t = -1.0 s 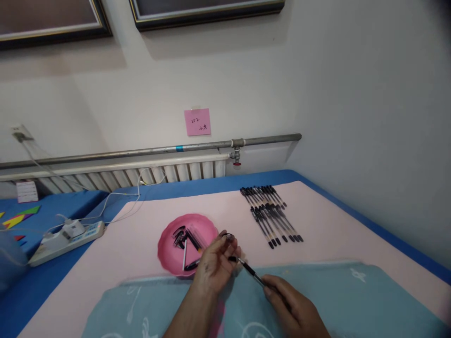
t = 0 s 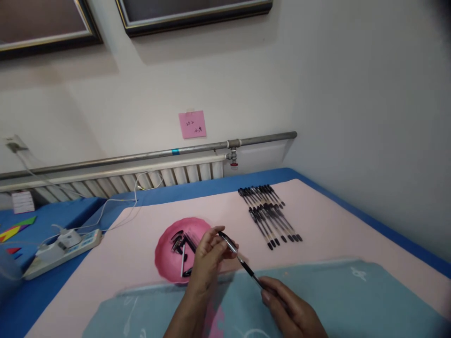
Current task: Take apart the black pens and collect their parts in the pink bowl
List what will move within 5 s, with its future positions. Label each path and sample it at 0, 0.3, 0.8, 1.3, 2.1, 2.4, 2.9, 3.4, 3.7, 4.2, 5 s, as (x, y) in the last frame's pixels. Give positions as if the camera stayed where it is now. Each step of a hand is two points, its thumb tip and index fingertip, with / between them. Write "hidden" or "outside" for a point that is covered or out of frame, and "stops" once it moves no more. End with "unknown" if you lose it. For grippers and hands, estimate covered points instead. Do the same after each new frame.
black pen: (254, 276) (257, 277) (255, 272) (273, 248) (292, 222) stops
black and clear pen cap: (227, 241) (229, 241) (242, 251) hidden hidden hidden hidden hidden hidden hidden hidden
left hand: (227, 238)/(223, 226) (229, 240)/(226, 229) (247, 252)/(242, 243) (241, 245)/(237, 239) (244, 247)/(239, 242) (234, 244)/(231, 238) (154, 235)/(156, 232) (165, 228)/(168, 229) (168, 228)/(171, 230) (174, 231)/(178, 232) (191, 243)/(191, 241)

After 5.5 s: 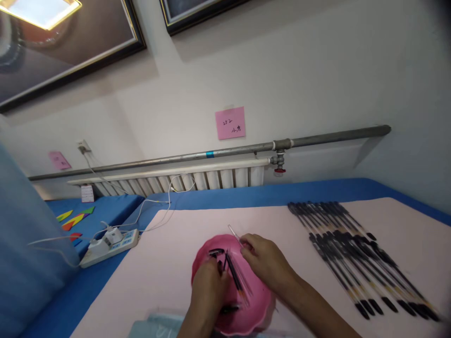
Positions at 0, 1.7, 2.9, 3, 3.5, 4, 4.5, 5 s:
clear pen barrel: (236, 237) (207, 259) (188, 251) (190, 252) (198, 255) (202, 253) (203, 250) (204, 250)
black ink refill: hidden (189, 240) (172, 233) (174, 234) (185, 238) (187, 240) stops
black pen end plug: hidden (212, 293) (215, 306) (215, 308) (214, 273) (215, 265) (217, 260) (218, 260)
right hand: (246, 247)/(239, 249) (222, 272)/(218, 279) (221, 304)/(218, 312) (223, 305)/(219, 312) (217, 273)/(213, 278) (218, 267)/(213, 270) (221, 262)/(215, 265) (221, 257)/(215, 260)

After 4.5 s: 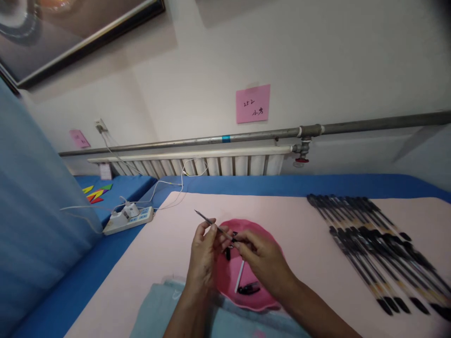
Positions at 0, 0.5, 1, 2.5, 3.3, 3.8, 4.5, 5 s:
clear pen barrel: (220, 230) (221, 230) (225, 231) (226, 235) (207, 237) (210, 240) (215, 237) (211, 239)
black ink refill: (205, 218) (206, 218) (210, 220) (212, 222) (206, 218) (209, 218) (217, 218) (213, 217)
left hand: (217, 223)/(212, 220) (221, 224)/(215, 221) (224, 224)/(217, 224) (229, 227)/(221, 229) (213, 225)/(212, 223) (213, 224)/(216, 224) (221, 226)/(223, 228) (216, 224)/(220, 226)
right hand: (238, 242)/(232, 245) (239, 238)/(232, 240) (236, 244)/(232, 242) (241, 249)/(238, 252) (250, 243)/(245, 251) (246, 268)/(226, 251) (244, 259)/(234, 258) (247, 249)/(242, 255)

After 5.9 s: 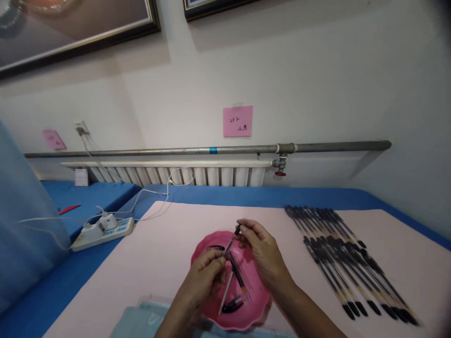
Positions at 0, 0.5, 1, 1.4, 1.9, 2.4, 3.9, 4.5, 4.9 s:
clear pen barrel: (223, 255) (223, 253) (221, 257) (217, 256) (198, 248) (213, 255) (225, 265) (218, 257) (220, 257)
black pen grip: (237, 230) (232, 234) (228, 241) (222, 242) (202, 232) (217, 240) (231, 248) (223, 242) (225, 242)
silver pen tip: hidden hidden hidden hidden (220, 278) hidden (234, 238) (226, 233) (229, 235)
left hand: (226, 256)/(229, 259) (227, 253)/(229, 256) (226, 250)/(227, 254) (220, 248)/(221, 241) (203, 240)/(203, 236) (215, 248)/(217, 243) (232, 254)/(231, 251) (222, 246)/(223, 245) (224, 249)/(224, 247)
right hand: (241, 226)/(238, 222) (235, 231)/(233, 225) (228, 239)/(228, 229) (225, 243)/(223, 232) (224, 269)/(221, 280) (232, 238)/(227, 237) (230, 234)/(233, 241) (235, 228)/(223, 232) (231, 235)/(225, 231)

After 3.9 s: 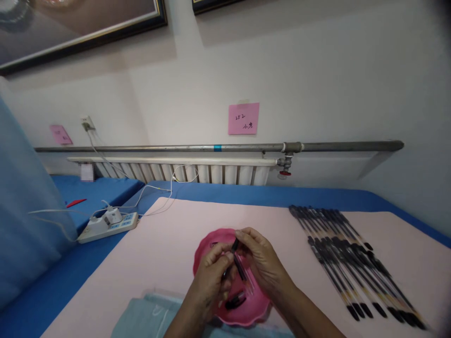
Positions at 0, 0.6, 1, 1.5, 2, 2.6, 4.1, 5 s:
clear pen barrel: (229, 261) (222, 253) (224, 253) (224, 255) (210, 244) (191, 245) (218, 259) (280, 269)
black pen grip: (235, 245) (227, 239) (230, 239) (232, 241) (214, 228) (192, 223) hidden hidden
silver pen tip: (238, 236) (230, 230) (233, 232) (237, 233) (216, 221) (193, 216) hidden hidden
black and clear pen cap: hidden hidden hidden hidden (220, 246) (220, 246) (235, 248) (285, 248)
left hand: (236, 251)/(235, 248) (227, 242)/(226, 242) (228, 245)/(227, 244) (229, 252)/(234, 240) (218, 241)/(216, 236) (195, 228)/(196, 229) (226, 252)/(230, 255) unknown
right hand: (235, 231)/(237, 238) (240, 225)/(228, 229) (235, 232)/(229, 228) (234, 233)/(235, 236) (247, 227)/(240, 228) (232, 253)/(218, 246) (242, 235)/(240, 242) unknown

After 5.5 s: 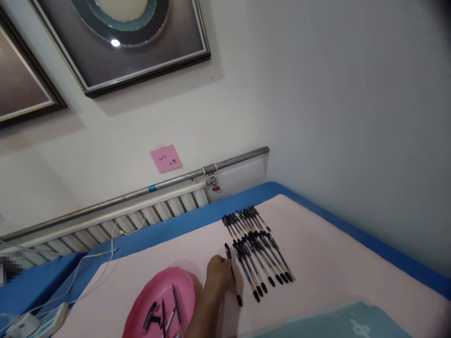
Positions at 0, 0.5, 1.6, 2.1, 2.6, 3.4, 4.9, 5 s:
clear pen barrel: hidden hidden hidden hidden (132, 313) (125, 303) (142, 286) (142, 286)
black ink refill: hidden hidden (162, 304) (162, 304) (162, 304) (163, 299) (146, 257) (148, 257)
left hand: (232, 252)/(233, 257) (182, 256)/(183, 261) (149, 298)/(154, 298) (147, 297)/(152, 298) (132, 286)/(141, 292) (126, 286)/(136, 288) (137, 294)/(147, 297) (136, 294)/(146, 297)

